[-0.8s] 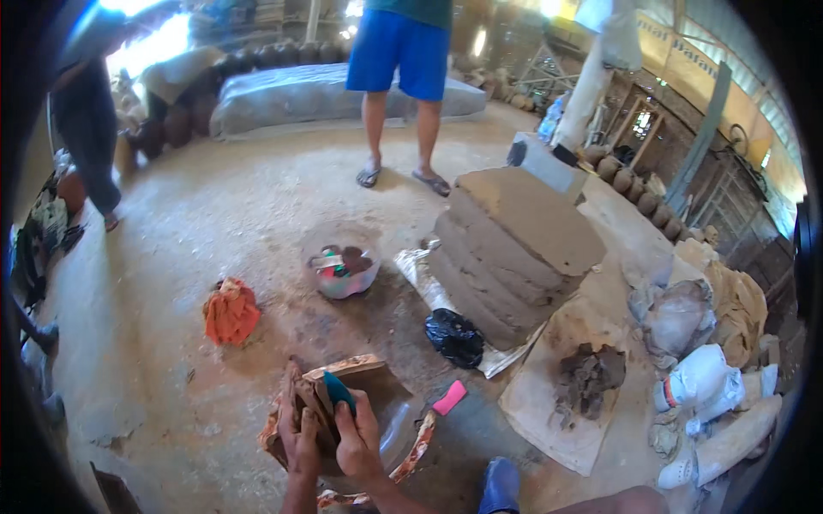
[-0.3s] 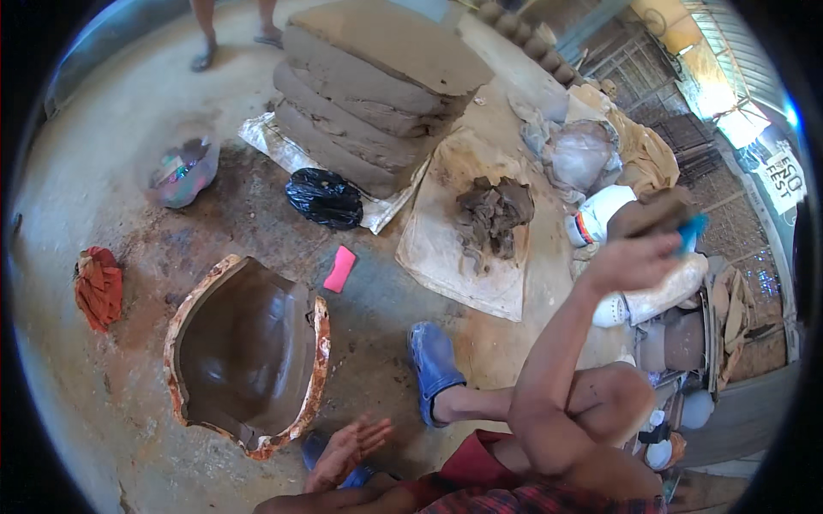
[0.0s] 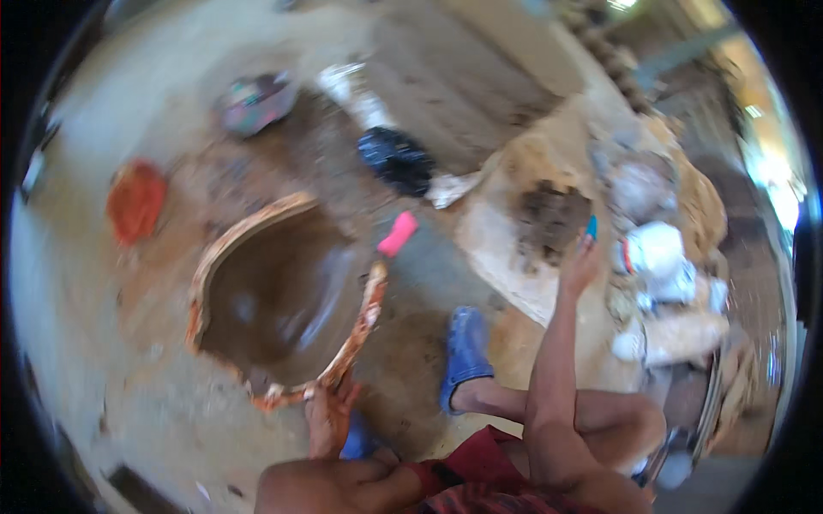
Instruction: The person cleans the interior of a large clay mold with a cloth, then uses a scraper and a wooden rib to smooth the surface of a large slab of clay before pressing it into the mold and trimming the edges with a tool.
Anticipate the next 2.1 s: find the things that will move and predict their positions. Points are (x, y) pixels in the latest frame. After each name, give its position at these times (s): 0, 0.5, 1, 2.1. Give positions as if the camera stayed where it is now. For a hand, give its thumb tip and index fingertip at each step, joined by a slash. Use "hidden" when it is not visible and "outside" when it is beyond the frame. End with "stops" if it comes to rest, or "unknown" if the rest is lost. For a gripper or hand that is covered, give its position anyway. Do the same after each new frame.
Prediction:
teal plastic scraper: (592, 229) (428, 219) (250, 348) hidden
large clay-lined mold: (285, 302) (261, 280) (251, 275) (251, 275)
left hand: (315, 384)/(330, 365) (186, 293)/(197, 278) (192, 335)/(198, 314) (310, 348)/(298, 337)
right hand: (586, 238)/(588, 236) (435, 224)/(433, 230) (269, 348)/(259, 340) (295, 359)/(290, 348)

